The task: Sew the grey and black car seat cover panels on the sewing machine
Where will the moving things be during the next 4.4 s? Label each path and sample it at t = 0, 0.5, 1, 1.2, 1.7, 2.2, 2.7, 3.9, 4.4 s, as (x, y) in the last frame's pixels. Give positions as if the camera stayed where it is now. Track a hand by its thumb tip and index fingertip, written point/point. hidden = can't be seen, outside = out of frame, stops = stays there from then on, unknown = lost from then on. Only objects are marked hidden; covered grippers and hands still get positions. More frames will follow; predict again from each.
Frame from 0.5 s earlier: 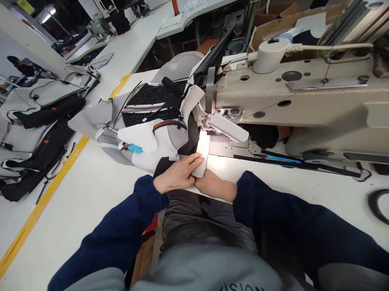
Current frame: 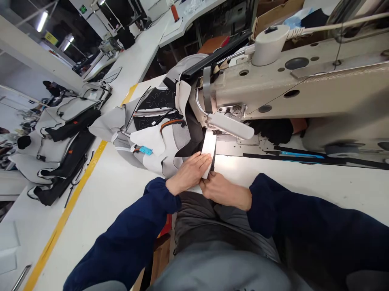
grey and black car seat cover: (157, 124) (155, 119) (154, 117) (155, 117) (155, 112) (154, 111) (154, 111) (152, 107) (149, 110)
left hand: (201, 170)/(212, 160) (208, 162)/(216, 155) (208, 153)/(215, 153) (207, 156)/(216, 157) (208, 148)/(217, 147) (209, 145)/(215, 144) (211, 148)/(214, 145) (211, 137)/(214, 135) (210, 137)/(212, 137)
right hand: (207, 184)/(206, 187) (212, 171)/(209, 172) (212, 164)/(205, 164) (213, 167)/(206, 166) (218, 158)/(207, 154) (217, 157)/(212, 158) (217, 155)/(213, 156) (218, 150)/(214, 148) (223, 152)/(219, 153)

